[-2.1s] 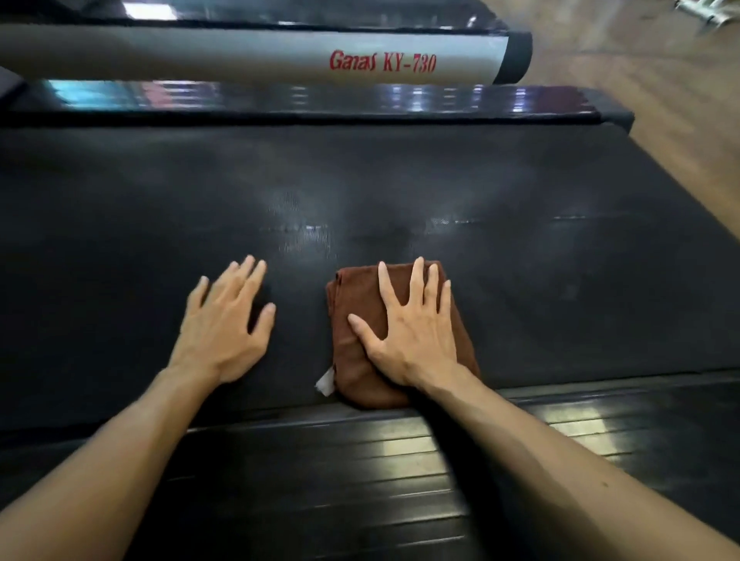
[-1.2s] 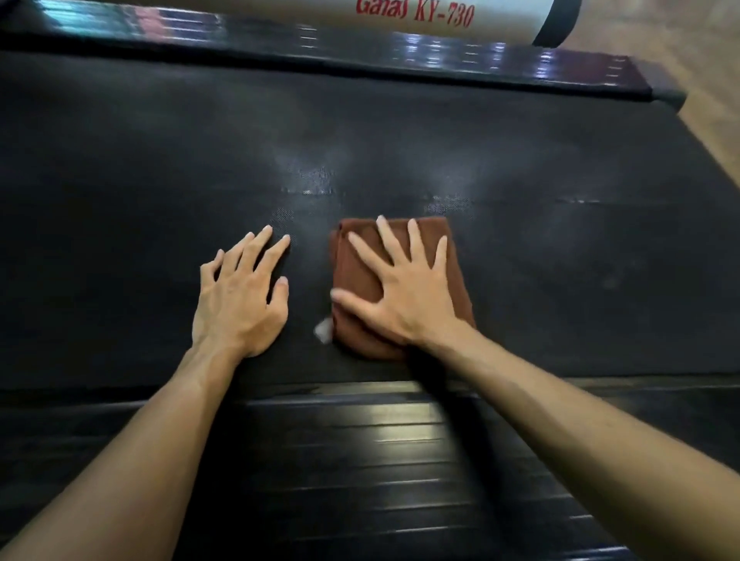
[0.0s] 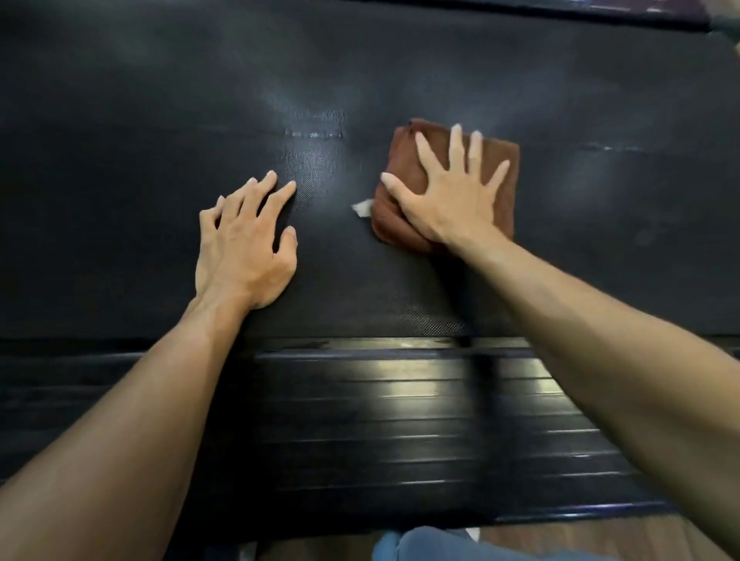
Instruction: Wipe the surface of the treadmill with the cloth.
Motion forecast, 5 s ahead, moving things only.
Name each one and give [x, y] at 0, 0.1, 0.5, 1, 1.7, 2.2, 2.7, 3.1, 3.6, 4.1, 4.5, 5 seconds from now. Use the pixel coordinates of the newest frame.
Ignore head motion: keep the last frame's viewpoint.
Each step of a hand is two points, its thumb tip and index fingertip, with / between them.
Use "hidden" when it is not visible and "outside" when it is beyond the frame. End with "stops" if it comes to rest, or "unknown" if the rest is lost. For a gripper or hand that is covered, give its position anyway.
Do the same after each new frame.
folded brown cloth: [446, 187] [412, 203] [421, 187] [388, 223] [466, 201] [459, 193] [448, 181] [460, 213] [435, 196] [436, 167] [440, 168] [430, 162]
right hand: [386, 179]/[420, 138] [349, 208]/[373, 156] [359, 181]/[386, 139] [327, 232]/[342, 177] [406, 191]/[436, 150] [400, 182]/[431, 145] [391, 170]/[422, 134] [404, 208]/[424, 163] [380, 192]/[399, 148] [382, 159]/[412, 125] [385, 159]/[413, 124] [376, 150]/[404, 118]

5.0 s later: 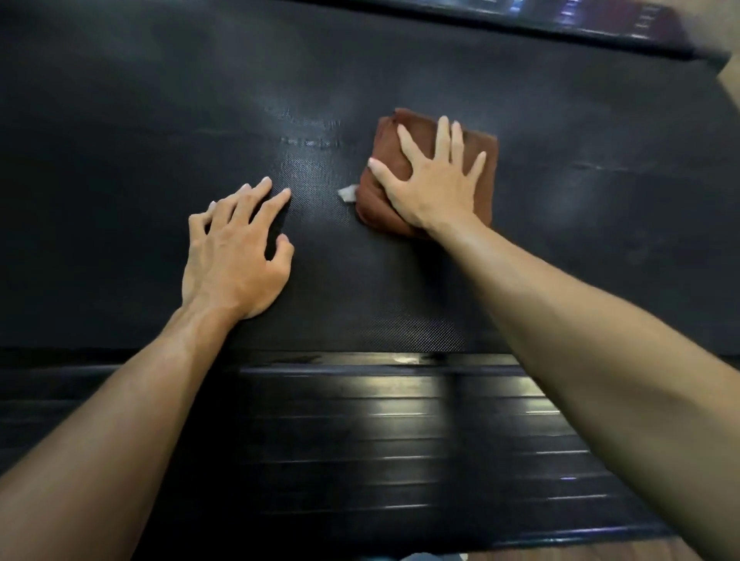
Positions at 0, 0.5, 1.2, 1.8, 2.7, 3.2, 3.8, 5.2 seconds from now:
folded brown cloth: [428, 175] [432, 159] [400, 215] [458, 233] [502, 267] [511, 251] [492, 194] [459, 190]
right hand: [374, 161]/[402, 130] [381, 148]/[407, 121] [347, 223]/[352, 172] [404, 229]/[421, 181] [446, 261]/[466, 211] [455, 243]/[483, 200] [437, 175]/[471, 148] [407, 183]/[428, 148]

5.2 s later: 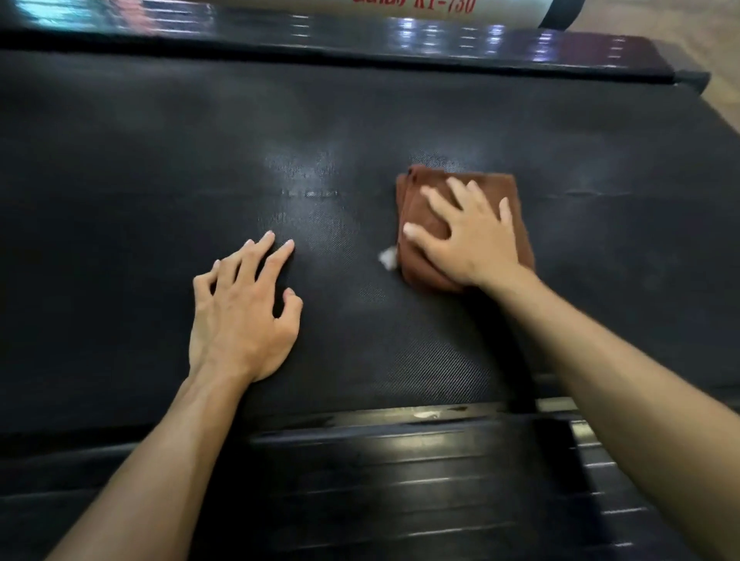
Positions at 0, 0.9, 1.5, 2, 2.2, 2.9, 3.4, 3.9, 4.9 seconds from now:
folded brown cloth: [462, 229] [350, 163] [308, 163] [328, 140] [341, 115] [272, 104] [396, 99] [425, 103] [371, 109]
left hand: [289, 290]/[285, 244] [292, 290]/[288, 243] [289, 289]/[285, 245] [335, 187]/[326, 172] [334, 151]/[332, 130] [233, 145]/[216, 129] [256, 163]/[228, 132] [260, 175]/[229, 139] [259, 174]/[228, 138]
right hand: [409, 226]/[427, 190] [318, 185]/[312, 157] [277, 190]/[269, 163] [346, 170]/[332, 155] [351, 147]/[342, 124] [262, 143]/[264, 123] [368, 122]/[379, 113] [414, 128]/[423, 109] [346, 146]/[356, 126]

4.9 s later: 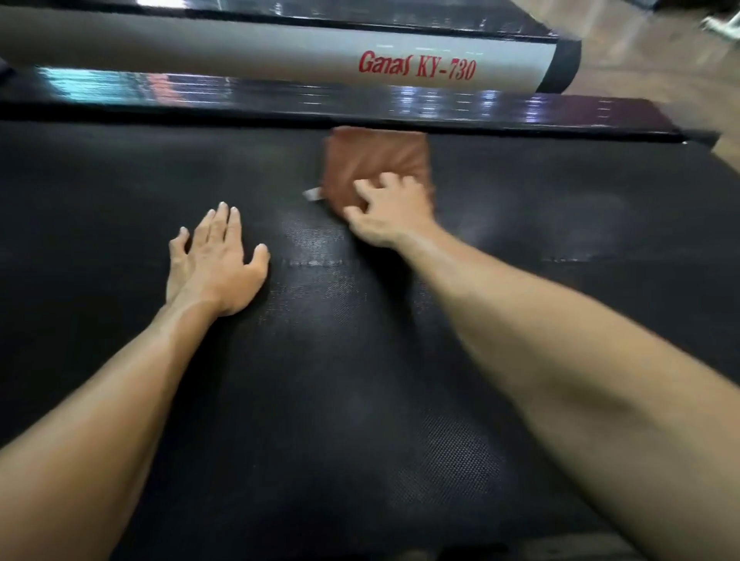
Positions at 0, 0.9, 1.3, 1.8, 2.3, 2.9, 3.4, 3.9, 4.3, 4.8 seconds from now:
folded brown cloth: [378, 174] [384, 220] [515, 337] [585, 404] [569, 386] [589, 411] [566, 328] [679, 365] outside [731, 382]
left hand: [259, 242]/[228, 205] [263, 258]/[232, 225] [415, 357]/[382, 295] [415, 376]/[383, 315] [418, 373]/[388, 310] [422, 374]/[392, 301] [442, 346]/[408, 292] [569, 371]/[528, 313] [603, 398]/[552, 324] [590, 395]/[538, 324]
right hand: [352, 211]/[363, 189] [379, 265]/[377, 233] [509, 374]/[500, 342] [508, 372]/[505, 309] [497, 361]/[488, 299] [513, 382]/[495, 323] [507, 304]/[502, 262] [619, 344]/[608, 296] [719, 330]/[715, 295] [654, 349]/[647, 306]

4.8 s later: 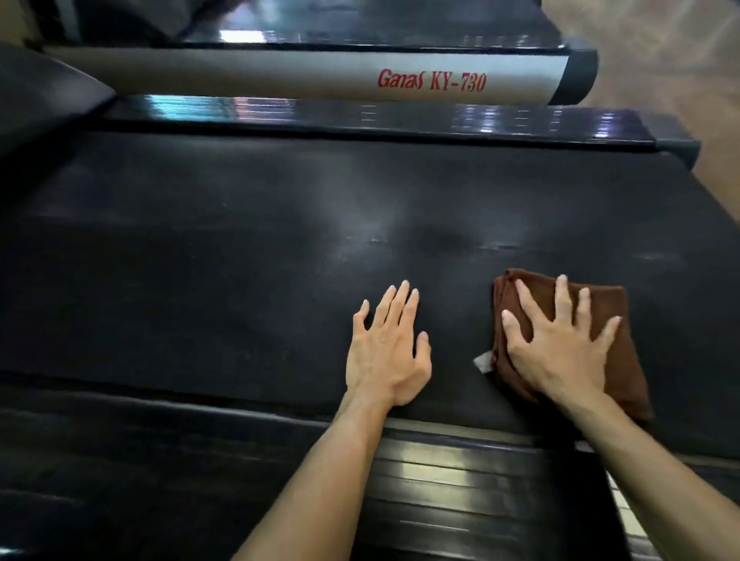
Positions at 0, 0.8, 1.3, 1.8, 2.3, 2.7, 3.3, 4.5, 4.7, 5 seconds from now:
folded brown cloth: [568, 347] [362, 312] [228, 220] [259, 322] [352, 289] [611, 362] [615, 323] [697, 314] [630, 357] [695, 300]
left hand: [423, 332]/[414, 286] [393, 306]/[373, 266] [256, 218]/[241, 197] [283, 310]/[276, 274] [330, 273]/[324, 238] [593, 349]/[572, 300] [483, 317]/[478, 275] [479, 317]/[476, 279] [482, 318]/[477, 279] [486, 317]/[479, 277]
right hand: [509, 316]/[521, 285] [421, 284]/[410, 255] [333, 292]/[341, 258] [324, 280]/[329, 254] [375, 270]/[374, 239] [658, 356]/[642, 315] [557, 286]/[599, 260] [639, 274]/[681, 261] [575, 340]/[590, 295] [630, 269]/[663, 249]

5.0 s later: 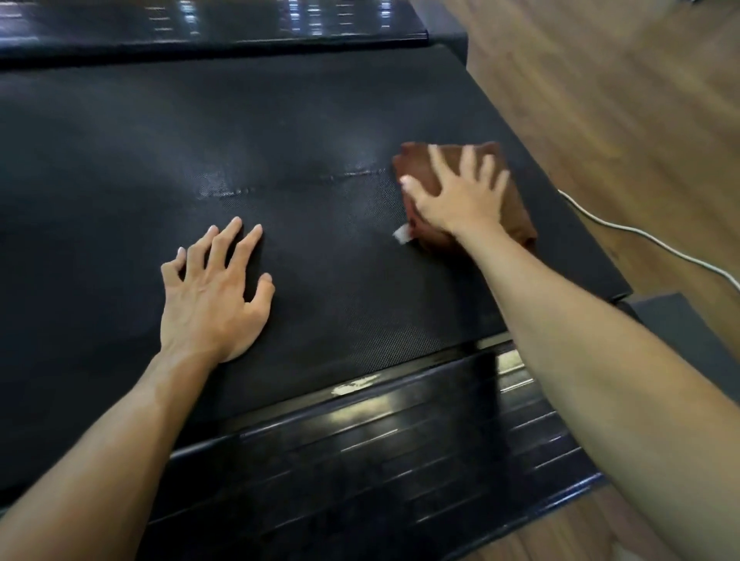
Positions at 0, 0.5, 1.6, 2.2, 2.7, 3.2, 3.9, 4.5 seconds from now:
folded brown cloth: [464, 197] [453, 194] [518, 203] [398, 178] [363, 163] [320, 146] [366, 179] [275, 218]
left hand: [264, 276]/[254, 230] [264, 278]/[251, 232] [266, 276]/[256, 229] [266, 276]/[252, 229] [262, 276]/[249, 227] [265, 278]/[251, 228] [262, 276]/[248, 225] [297, 228]/[305, 201]
right hand: [405, 180]/[434, 152] [405, 188]/[421, 153] [470, 173]/[508, 158] [346, 166]/[371, 137] [310, 153]/[332, 126] [270, 149]/[284, 118] [313, 168]/[334, 136] [388, 195]/[378, 168]

